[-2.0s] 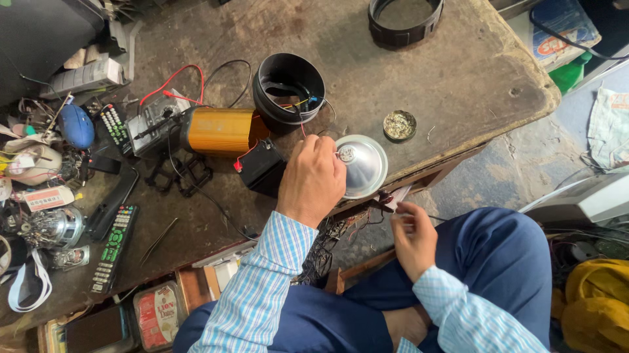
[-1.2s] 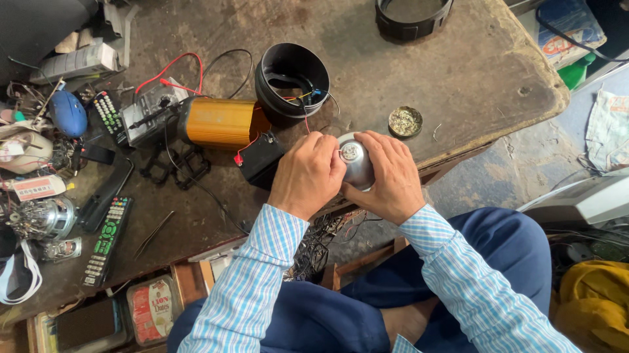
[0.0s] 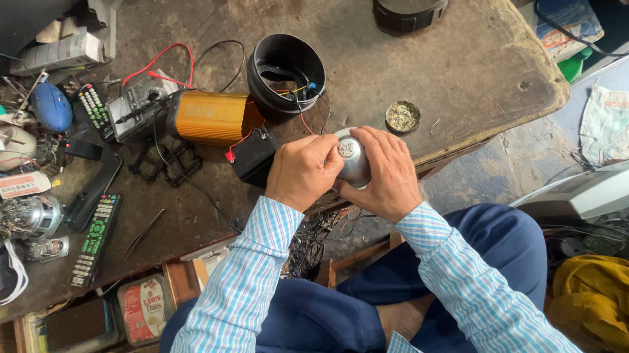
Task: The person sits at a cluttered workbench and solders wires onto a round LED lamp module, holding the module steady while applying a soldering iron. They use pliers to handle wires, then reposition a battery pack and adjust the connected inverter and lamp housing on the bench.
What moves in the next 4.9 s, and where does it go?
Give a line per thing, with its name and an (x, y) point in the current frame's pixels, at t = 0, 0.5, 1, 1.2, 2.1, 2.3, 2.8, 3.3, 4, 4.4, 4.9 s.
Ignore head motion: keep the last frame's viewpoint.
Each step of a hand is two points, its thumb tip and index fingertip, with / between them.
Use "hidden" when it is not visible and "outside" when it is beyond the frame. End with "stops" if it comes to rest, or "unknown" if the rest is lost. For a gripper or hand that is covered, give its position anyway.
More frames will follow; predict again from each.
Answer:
thin black lamp wire: (327, 110) (327, 110) (327, 110) (327, 110) (327, 110) (327, 110) (327, 110) (327, 110) (327, 115) (309, 150) (312, 153)
left hand: (336, 147)/(331, 150) (334, 147)/(331, 146) (284, 170)/(261, 144) (274, 206)/(266, 183) (243, 252)/(239, 237) (250, 249)/(245, 235) (261, 244)/(256, 230) (322, 158)/(315, 137) (320, 166)/(321, 158) (308, 196)/(309, 192) (310, 201)/(314, 205)
right hand: (341, 184)/(354, 130) (341, 184)/(354, 131) (339, 185)/(351, 133) (338, 186)/(350, 134) (402, 146)/(410, 117) (413, 142)/(417, 116) (465, 74)/(458, 102) (443, 84)/(457, 115) (444, 87)/(458, 115) (371, 209)/(368, 233) (322, 189)/(313, 193)

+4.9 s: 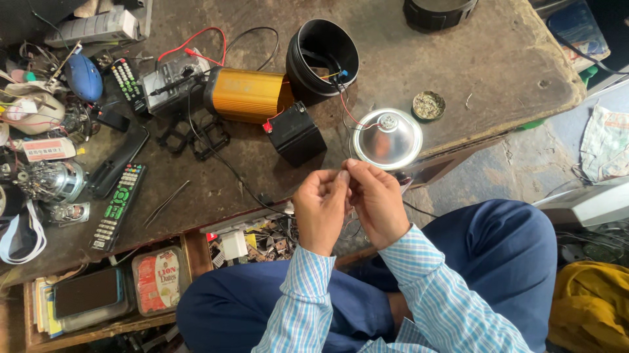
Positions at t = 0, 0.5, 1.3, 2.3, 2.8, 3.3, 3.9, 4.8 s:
thin black lamp wire: (347, 129) (350, 128) (350, 125) (373, 89) stops
small black wire sleeve: (345, 167) (345, 171) (342, 173) (285, 166) (256, 163) stops
left hand: (344, 172)/(346, 178) (334, 169)/(348, 184) (330, 175)/(341, 190) (297, 184)/(310, 183) (277, 192)/(252, 173) (323, 230)/(310, 215) (146, 274)/(158, 285) (153, 281)/(160, 289)
right hand: (355, 163)/(345, 167) (359, 161)/(349, 165) (354, 158)/(343, 165) (354, 160)/(338, 162) (417, 211)/(405, 203) (401, 192)/(404, 172) (395, 187)/(388, 178) (380, 198)/(369, 184)

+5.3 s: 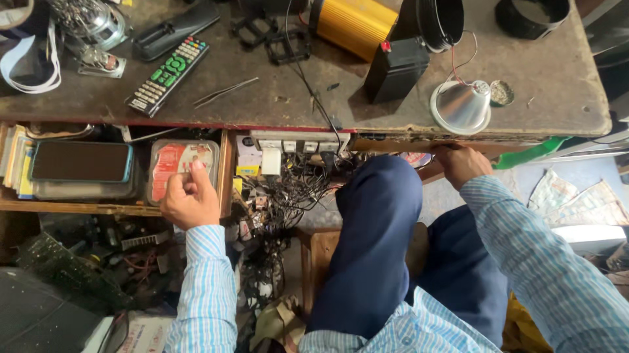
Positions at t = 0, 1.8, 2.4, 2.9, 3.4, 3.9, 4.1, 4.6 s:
wooden drawer of tools and wires: (442, 146) (442, 146) (442, 146) (442, 146) (445, 174) (442, 209) (452, 198) (452, 198)
right hand: (441, 157)/(431, 150) (445, 156)/(441, 149) (452, 161)/(437, 147) (443, 158)/(439, 148) (446, 201)/(444, 195) (493, 281)/(469, 263) (513, 212)/(507, 197) (547, 200)/(549, 193)

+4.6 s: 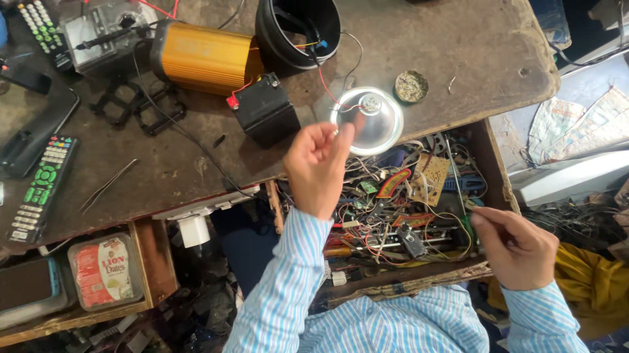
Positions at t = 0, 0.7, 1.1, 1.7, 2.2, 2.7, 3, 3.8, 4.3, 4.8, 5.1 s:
thin black lamp wire: (358, 61) (358, 61) (358, 61) (358, 61) (358, 61) (358, 61) (359, 47) (355, 39) (368, 47) (343, 72) (327, 90)
left hand: (347, 132)/(340, 132) (346, 122)/(341, 107) (350, 100)/(350, 105) (326, 91)/(335, 97) (327, 107)/(337, 102) (340, 103)/(339, 110) (341, 107)/(341, 110) (342, 108)/(341, 111) (343, 109)/(341, 111) (342, 147)/(341, 120) (350, 130)/(358, 109)
right hand: (477, 218)/(479, 208) (490, 219)/(494, 216) (490, 219)/(494, 215) (489, 217)/(494, 214) (488, 218)/(492, 214) (464, 169)/(471, 149) (354, 54)/(360, 37) (352, 32)/(355, 15) (402, 59)/(390, 37) (389, 139)/(388, 120) (373, 138)/(391, 114)

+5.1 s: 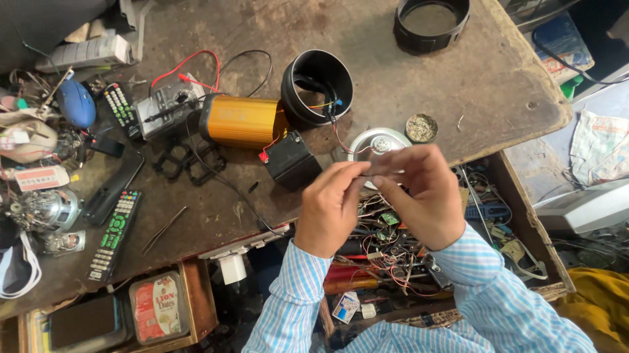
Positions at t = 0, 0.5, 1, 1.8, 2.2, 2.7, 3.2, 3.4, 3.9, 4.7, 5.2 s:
thin black lamp wire: (340, 143) (347, 143) (348, 140) (337, 132) (329, 122) (320, 123) (344, 147) (347, 148) (339, 139) (339, 138) (326, 150)
red and yellow handled pliers: (417, 228) (417, 228) (417, 228) (416, 230) (413, 218) (503, 235) (475, 221) (459, 224) (450, 224) (466, 232) (443, 251)
left hand: (361, 177)/(365, 160) (370, 174)/(366, 166) (365, 168)/(361, 163) (339, 152)/(338, 145) (318, 142)/(322, 138) (305, 145)/(308, 138) (382, 186)/(377, 176) (385, 192)/(379, 181) (371, 165)/(366, 159) (373, 167)/(368, 158) (337, 193)/(332, 184)
right hand: (382, 182)/(395, 161) (391, 180)/(382, 164) (411, 169)/(407, 149) (420, 235)/(404, 216) (412, 220)/(407, 199) (481, 245)/(489, 213) (503, 244)/(462, 205) (493, 236)/(459, 206) (479, 224)/(446, 201) (496, 226)/(458, 206) (435, 262)/(432, 224)

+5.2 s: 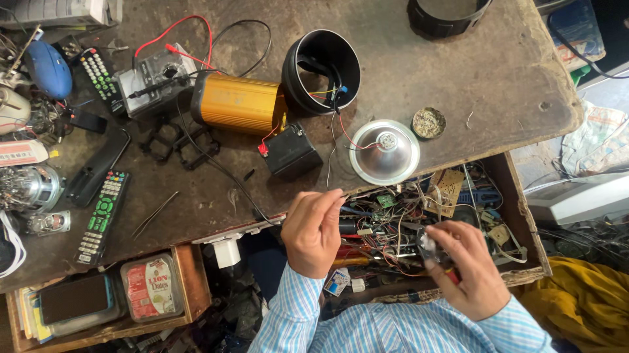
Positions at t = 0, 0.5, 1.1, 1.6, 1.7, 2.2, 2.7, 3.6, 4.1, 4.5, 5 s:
thin black lamp wire: (332, 152) (316, 135) (332, 148) (350, 156) (352, 156) (330, 133) (319, 139) (340, 140) (340, 140) (340, 140) (346, 140)
wooden drawer of tools and wires: (418, 233) (418, 233) (418, 233) (418, 233) (418, 233) (418, 233) (418, 233) (416, 187) (411, 187) stops
red and yellow handled pliers: (442, 259) (439, 258) (433, 256) (428, 255) (430, 257) (478, 68) stops
left hand: (341, 198)/(336, 190) (333, 173)/(327, 165) (350, 188)/(344, 182) (380, 205)/(377, 195) (381, 202)/(377, 193) (343, 167)/(337, 158) (344, 176)/(339, 169) (347, 216)/(324, 182) (320, 257)/(300, 234) (350, 231)/(343, 218) (363, 159)/(363, 157)
right hand: (431, 264)/(432, 228) (427, 268)/(427, 235) (421, 265)/(420, 231) (421, 267)/(421, 232) (426, 260)/(429, 225) (453, 83)/(476, 51) (451, 301)/(455, 303) (404, 185)/(403, 177) (380, 174)/(378, 175) (383, 180)/(380, 186) (462, 239)/(441, 246)

